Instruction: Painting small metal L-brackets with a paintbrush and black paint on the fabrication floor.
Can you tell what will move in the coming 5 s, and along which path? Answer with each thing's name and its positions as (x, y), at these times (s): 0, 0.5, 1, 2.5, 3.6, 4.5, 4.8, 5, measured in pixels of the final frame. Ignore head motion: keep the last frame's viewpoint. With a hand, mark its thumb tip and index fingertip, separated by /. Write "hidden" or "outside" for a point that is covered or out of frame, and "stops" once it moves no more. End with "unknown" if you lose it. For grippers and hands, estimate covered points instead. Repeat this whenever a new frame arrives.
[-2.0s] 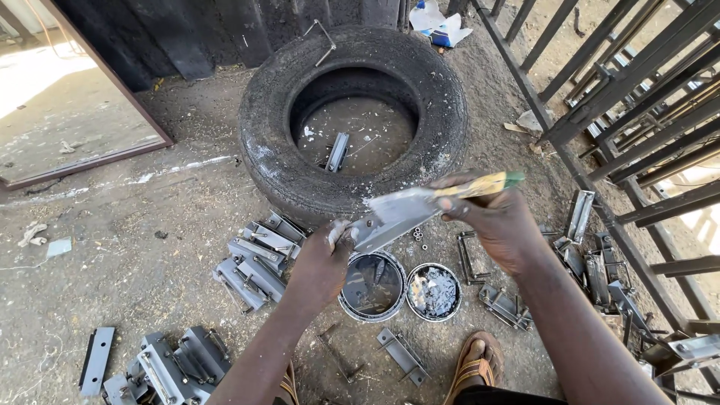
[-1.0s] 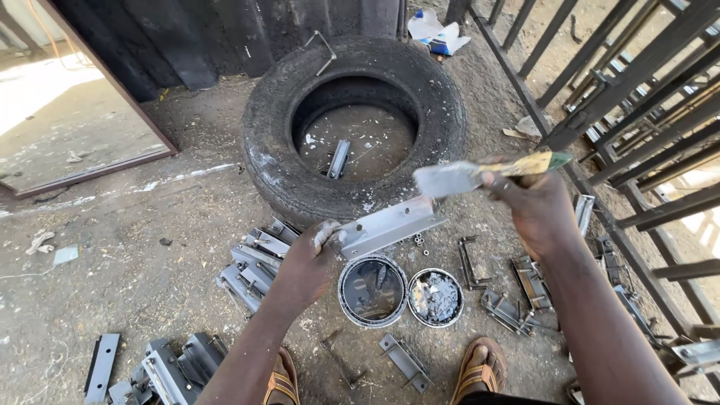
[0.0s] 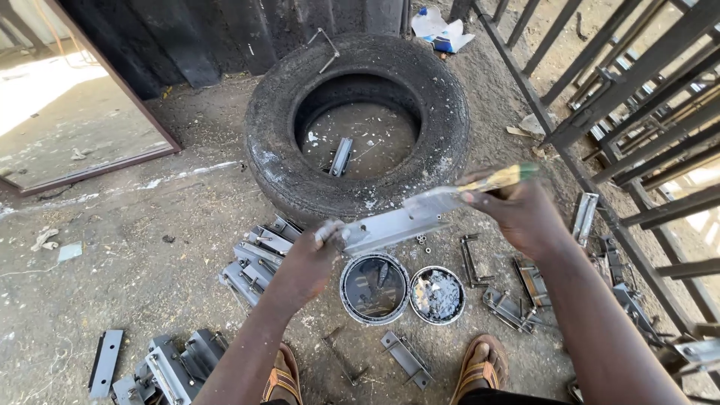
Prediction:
paintbrush with yellow and green handle: (470, 188) (487, 180) (481, 188) (422, 210) (432, 200) (476, 175) (491, 175) (484, 175)
grey metal L-bracket with holes: (390, 228) (385, 231) (383, 230) (387, 231) (393, 241) (383, 225) (377, 221) (387, 224)
left hand: (342, 241)/(350, 237) (339, 239)/(349, 239) (343, 235)/(350, 233) (359, 223)/(366, 215) (355, 235)/(360, 225) (341, 222)/(336, 241) (330, 224)/(341, 224) (332, 226)/(340, 227)
right hand: (465, 201)/(465, 187) (477, 189)/(478, 176) (471, 193)/(473, 180) (423, 217)/(418, 205) (424, 214)/(422, 207) (475, 182)/(475, 173) (481, 191)/(485, 175) (482, 177)/(483, 168)

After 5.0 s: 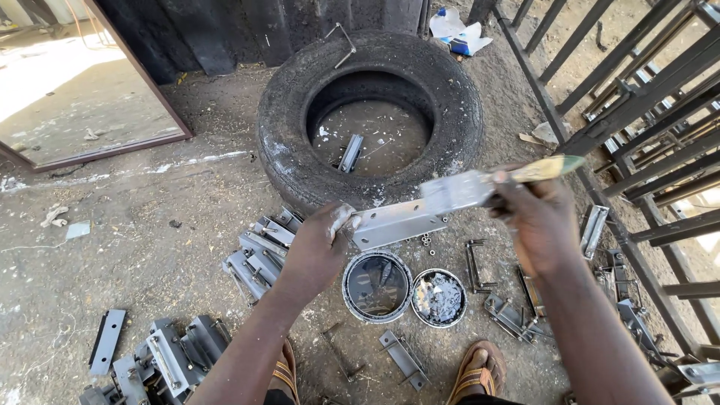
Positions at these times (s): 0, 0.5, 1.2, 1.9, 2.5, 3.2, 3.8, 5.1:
paintbrush with yellow and green handle: (501, 180) (452, 203) (497, 186) (506, 183) (477, 177) (440, 186) (465, 185) (481, 220)
grey metal L-bracket with holes: (398, 223) (404, 224) (396, 216) (383, 197) (373, 195) (367, 206) (384, 213) (361, 195)
left hand: (343, 220)/(350, 222) (360, 229)/(365, 215) (352, 222)/(357, 215) (335, 212)/(339, 220) (331, 221)/(334, 226) (331, 229)/(338, 238) (342, 225)/(342, 239) (321, 208)/(332, 227)
right hand: (499, 182)/(500, 173) (442, 205)/(445, 206) (492, 195)/(492, 185) (506, 182)/(508, 184) (484, 184)/(477, 172) (439, 197)/(442, 178) (463, 192)/(466, 176) (471, 212)/(467, 218)

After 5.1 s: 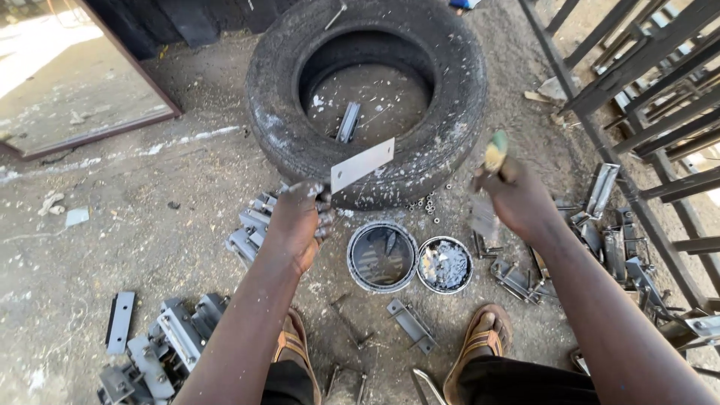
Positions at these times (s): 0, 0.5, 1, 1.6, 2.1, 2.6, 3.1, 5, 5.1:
paintbrush with yellow and green handle: (489, 186) (359, 323) (328, 249) (361, 237) (350, 246) (369, 233) (369, 236) (347, 321) (387, 287)
grey metal L-bracket with holes: (362, 165) (291, 160) (240, 207) (352, 225) (355, 229) (344, 250) (347, 249) (295, 186) (304, 185)
left hand: (321, 181)/(334, 200) (265, 187)/(262, 180) (241, 200)/(231, 231) (350, 242)/(347, 243) (344, 245)/(343, 249) (340, 242)/(340, 230) (344, 239)/(346, 233) (252, 184)/(251, 193) (260, 184)/(265, 185)
right hand: (480, 177)/(475, 184) (365, 338)/(367, 327) (314, 257)/(321, 269) (377, 250)/(370, 245) (363, 251)/(363, 245) (375, 242)/(370, 235) (370, 240)/(368, 235) (351, 331)/(346, 310) (384, 309)/(368, 290)

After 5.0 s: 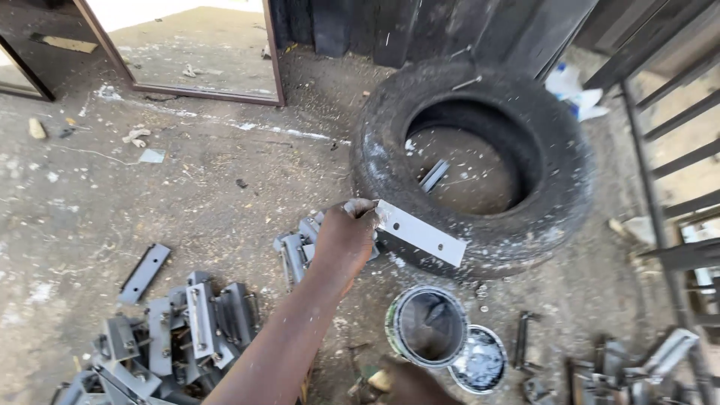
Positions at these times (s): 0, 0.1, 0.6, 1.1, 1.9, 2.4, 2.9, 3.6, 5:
paintbrush with yellow and green handle: (382, 381) (439, 364) (569, 341) (550, 345) (540, 341) (537, 340) (515, 319) (492, 319) (558, 313)
grey metal L-bracket with holes: (420, 234) (428, 238) (445, 285) (455, 292) (456, 291) (466, 295) (470, 296) (467, 293) (504, 289)
rusty metal strip with two long bolts: hidden hidden (513, 301) (495, 306) (489, 305) (492, 309) (479, 311) (473, 312) (499, 295)
left hand: (378, 215)/(374, 222) (385, 218)/(387, 219) (413, 245)/(419, 255) (426, 255)/(423, 263) (424, 253)/(426, 266) (435, 259)/(439, 274) (442, 271)/(438, 287) (452, 273)/(445, 294) (453, 259)/(470, 309)
right hand: (385, 395)/(383, 368) (432, 389)/(416, 358) (531, 316)/(517, 303) (514, 315)/(499, 305) (502, 314)/(489, 308) (500, 319)/(489, 316) (492, 310)/(491, 308) (475, 315)/(485, 302) (518, 299)/(529, 303)

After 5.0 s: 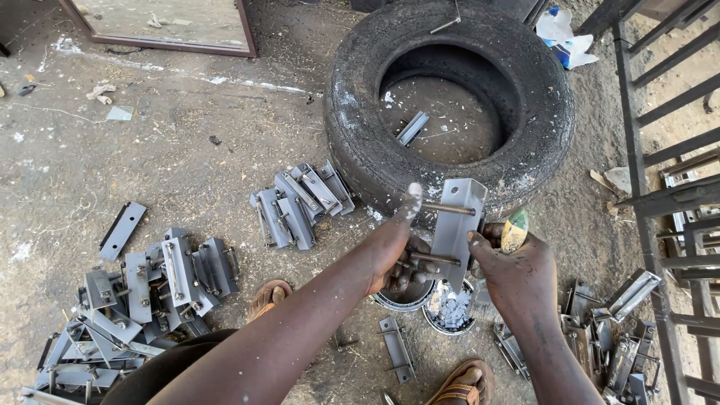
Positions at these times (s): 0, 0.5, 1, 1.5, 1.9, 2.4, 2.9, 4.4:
paintbrush with yellow and green handle: (506, 247) (481, 251) (474, 254) (473, 271) (454, 261) (408, 262) (417, 262) (471, 238)
grey metal L-bracket with holes: (458, 228) (445, 227) (441, 228) (396, 232) (383, 215) (377, 201) (384, 203) (406, 228)
rusty metal strip with two long bolts: (452, 234) (436, 230) (435, 230) hidden hidden hidden hidden hidden
left hand: (409, 201)/(427, 250) (416, 193)/(408, 233) (425, 199)/(398, 221) (406, 216)/(353, 196) (394, 200)/(340, 184) (378, 185)/(329, 175) (389, 185)/(338, 174) (416, 232)/(374, 190)
right hand: (468, 236)/(482, 240) (451, 240)/(458, 246) (446, 243)/(452, 249) (459, 241)/(459, 264) (447, 263)/(449, 265) (397, 267)/(401, 271) (416, 267)/(414, 280) (464, 237)/(460, 254)

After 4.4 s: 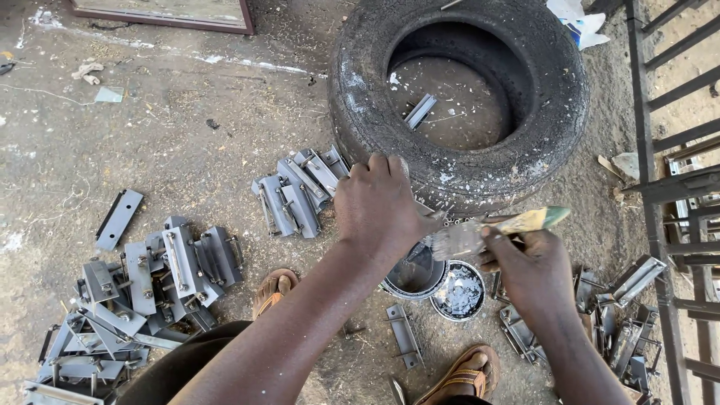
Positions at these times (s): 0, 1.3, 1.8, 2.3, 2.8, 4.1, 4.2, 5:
paintbrush with yellow and green handle: (497, 230) (490, 227) (507, 229) (528, 235) (545, 223) (551, 232) (525, 237) (480, 251)
grey metal L-bracket with holes: (428, 219) (427, 217) (424, 223) (433, 222) (438, 215) (437, 195) (450, 196) (415, 176)
rusty metal strip with two long bolts: hidden hidden hidden hidden hidden (431, 199) (441, 201) (406, 184)
left hand: (438, 223)/(394, 179) (441, 213)/(387, 171) (445, 211)/(381, 182) (446, 205)/(384, 175) (441, 204)/(377, 165) (442, 156)/(401, 182) (450, 154)/(408, 184) (403, 150)/(390, 180)
right hand: (491, 229)/(484, 246) (481, 233)/(478, 255) (502, 247)/(502, 224) (512, 253)/(517, 232) (535, 237)/(528, 225) (536, 240)/(535, 226) (519, 244)/(518, 229) (475, 254)/(464, 255)

